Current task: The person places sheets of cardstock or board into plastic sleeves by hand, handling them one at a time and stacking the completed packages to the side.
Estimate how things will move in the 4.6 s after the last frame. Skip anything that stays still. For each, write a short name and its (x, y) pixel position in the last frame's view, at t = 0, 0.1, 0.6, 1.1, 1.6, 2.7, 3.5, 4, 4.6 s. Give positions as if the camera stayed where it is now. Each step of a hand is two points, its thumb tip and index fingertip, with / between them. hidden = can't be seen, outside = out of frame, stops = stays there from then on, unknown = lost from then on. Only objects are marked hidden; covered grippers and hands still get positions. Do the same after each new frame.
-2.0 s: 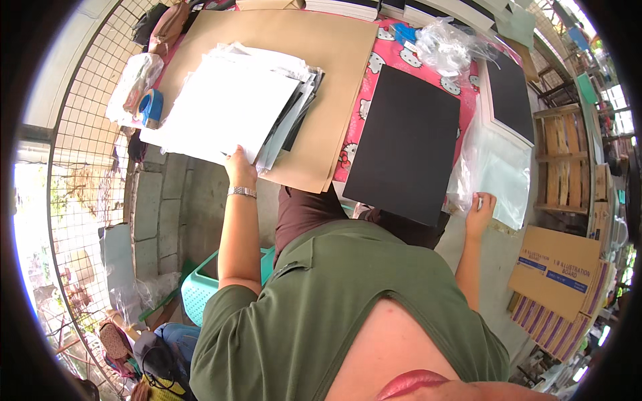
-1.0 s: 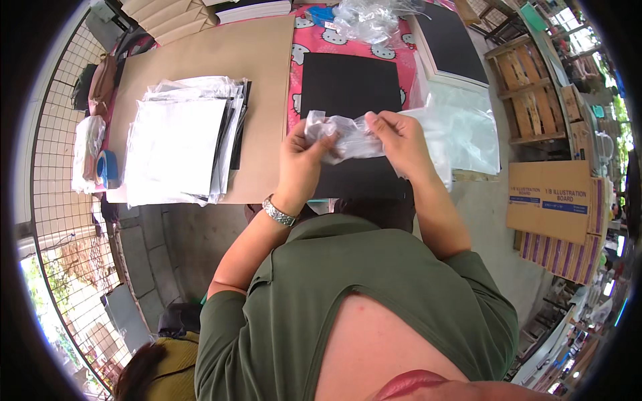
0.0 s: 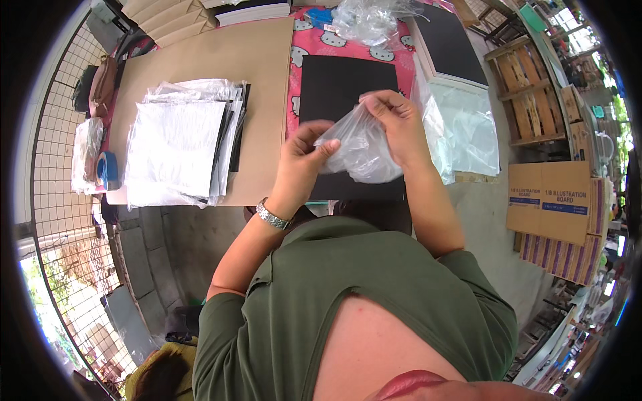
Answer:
black and white board: (349, 110) (349, 110) (349, 110) (349, 110) (349, 110) (351, 127) (369, 59) (347, 190) (360, 101)
clear plastic sleeve: (359, 146) (346, 149) (362, 151) (380, 141) (381, 95) (354, 41) (372, 62) (344, 191) (355, 103)
left hand: (332, 140)/(328, 129) (313, 136)/(318, 134) (300, 168)/(305, 160) (308, 167)/(308, 144) (303, 147)/(311, 136) (293, 32)/(291, 43) (282, 103)/(284, 107) (280, 182)/(291, 165) (298, 120)/(294, 117)
right hand: (367, 102)/(363, 107) (358, 127)/(356, 134) (430, 127)/(420, 130) (431, 99)/(422, 97) (448, 94)/(441, 78) (406, 56)/(407, 56) (414, 109)/(408, 102) (405, 172)/(390, 158) (381, 116)/(392, 113)

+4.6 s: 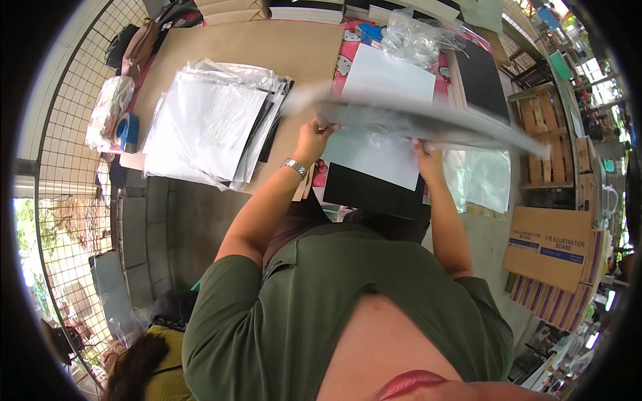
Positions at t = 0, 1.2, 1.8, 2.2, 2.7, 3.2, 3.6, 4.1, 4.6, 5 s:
black and white board: (401, 120) (196, 125) stops
clear plastic sleeve: (403, 120) (194, 125) stops
clear plastic sleeve: hidden (453, 153) (401, 198) (387, 184) (382, 185) (367, 173) (371, 173) (350, 183) (378, 165) (390, 155)
left hand: (335, 126)/(332, 122) (225, 134)/(191, 127) (384, 176)/(391, 160) (368, 180)/(366, 136) (344, 139)/(361, 145) (358, 152)/(359, 146) (367, 158)/(361, 158) (305, 129)/(319, 140) (324, 154)/(332, 147) (322, 129)/(324, 127)
right hand: (412, 138)/(421, 138) (462, 170)/(467, 170) (411, 161)/(406, 162) (416, 143)/(416, 156) (403, 151)/(406, 134) (398, 145)/(396, 147) (408, 126)/(401, 130) (419, 184)/(405, 170) (460, 137)/(447, 130) (465, 140)/(455, 131)

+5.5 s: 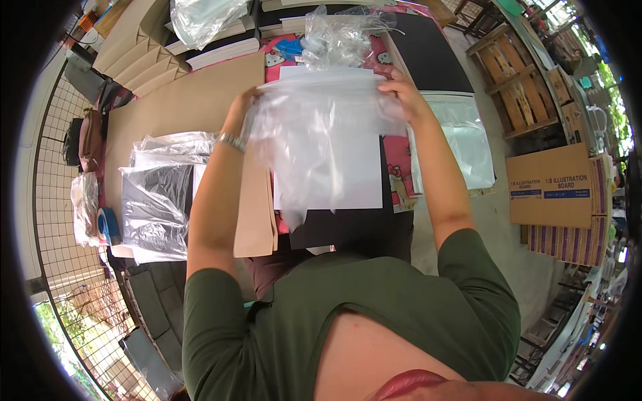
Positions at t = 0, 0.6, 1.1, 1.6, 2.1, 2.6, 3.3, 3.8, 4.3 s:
white board: (328, 140) (344, 127) (332, 182) (321, 111) (321, 98) (320, 164) (192, 175) (153, 213) (155, 206)
clear plastic sleeve: (326, 125) (337, 80) (354, 140) (326, 74) (321, 84) (319, 160) (193, 169) (152, 211) (154, 206)
clear plastic sleeve: hidden hidden (274, 218) (278, 189) (312, 211) (305, 238) (254, 249) (223, 245) (277, 238)
left hand: (263, 89)/(270, 88) (251, 27)/(249, 38) (218, 166)/(231, 156) (215, 98)/(230, 97) (250, 144)/(258, 146) (268, 210)/(274, 211) (189, 249)/(197, 251) (179, 252)/(175, 253) (266, 233)/(255, 188)
right hand: (387, 86)/(380, 72) (430, 36)/(420, 38) (467, 134)/(448, 117) (453, 78)/(434, 69) (408, 136)/(399, 109) (392, 218)/(385, 208) (277, 183)/(271, 172) (296, 179)/(291, 173) (301, 210)/(286, 176)

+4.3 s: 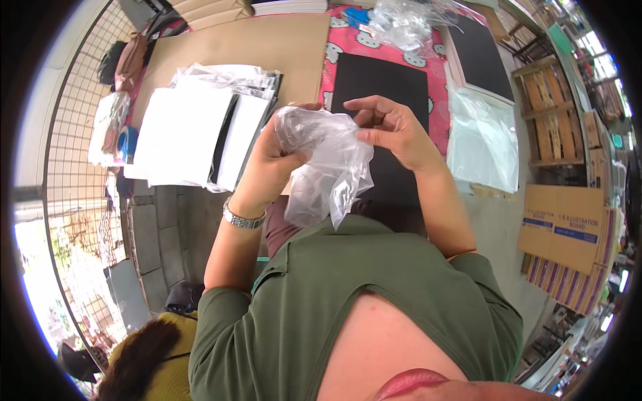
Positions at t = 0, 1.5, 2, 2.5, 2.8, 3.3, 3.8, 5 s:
black board: (381, 125) (381, 125) (381, 125) (381, 125) (380, 134) (436, 43) (397, 76) (353, 121)
clear plastic sleeve: (323, 160) (433, 133) (432, 114) (392, 67) (392, 65) (406, 41) (401, 72) (353, 94)
left hand: (313, 153)/(316, 105) (296, 139)/(315, 132) (321, 131)/(333, 128) (337, 56)/(337, 59) (344, 59)/(342, 65) outside (290, 65)/(308, 63) (338, 138)/(335, 115)
right hand: (355, 138)/(345, 105) (445, 148)/(436, 146) (475, 113)/(468, 96) (429, 78)/(429, 73) (429, 79)/(432, 80) (540, 68)/(521, 54) (498, 129)/(490, 113) (403, 128)/(403, 117)

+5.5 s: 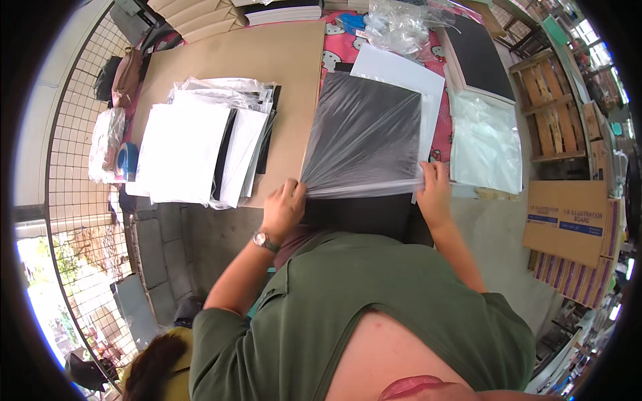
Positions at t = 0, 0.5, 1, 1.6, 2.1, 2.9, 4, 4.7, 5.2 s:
black board: (363, 148) (359, 153) (261, 133) (175, 155) (177, 144) stops
clear plastic sleeve: (363, 137) (362, 153) (265, 131) (173, 158) (174, 145) stops
clear plastic sleeve: hidden hidden hidden (473, 138) (450, 158) (370, 180) (366, 173) (367, 147) (333, 149)
left hand: (301, 194)/(303, 187) (289, 165)/(287, 162) (231, 186)/(227, 177) (196, 186)/(194, 194) (363, 193)/(360, 151) (334, 149)/(336, 138) (324, 138)/(326, 129) (271, 174)/(266, 151) (238, 127)/(247, 104)
right hand: (424, 179)/(425, 163) (410, 228)/(409, 223) (354, 175)/(354, 171) (462, 175)/(467, 170) (393, 164)/(394, 161) (371, 120)/(381, 132) (379, 88)/(359, 100) (439, 96)/(429, 78) (428, 110)/(410, 115)

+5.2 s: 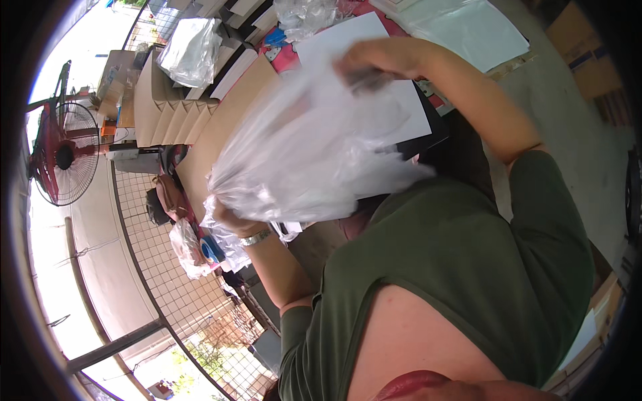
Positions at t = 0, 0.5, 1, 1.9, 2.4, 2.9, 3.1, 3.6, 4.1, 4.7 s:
white board: (371, 88) (371, 88) (371, 88) (298, 77) (294, 82) (290, 89) (324, 118) (350, 138) (307, 142) (242, 230)
clear plastic sleeve: (306, 150) (340, 95) (348, 60) (293, 68) (289, 76) (283, 85) (319, 116) (345, 139) (303, 145) (241, 230)
clear plastic sleeve: hidden hidden hidden (320, 188) (325, 193) (345, 193) (352, 203) (358, 230) (356, 220) (334, 218)
clear plastic sleeve: hidden hidden hidden (450, 143) (469, 155) (429, 111) (433, 140) (467, 173) (424, 161) (399, 166)
left hand: (241, 183)/(240, 163) (259, 81)/(271, 79) (286, 45)/(285, 53) (246, 143)/(258, 139) (249, 164)/(257, 159) (285, 164)/(299, 160) (306, 185)/(317, 179) (344, 238)/(351, 230) (311, 215)/(307, 209) (281, 230)/(289, 217)
right hand: (337, 65)/(336, 79) (370, 6)/(358, 2) (366, 6)/(372, 5) (392, 67)/(386, 64) (447, 139)/(453, 136) (381, 77)/(377, 53) (386, 121)/(376, 92) (434, 162)/(433, 155) (382, 151)/(375, 141) (356, 148)/(354, 145)

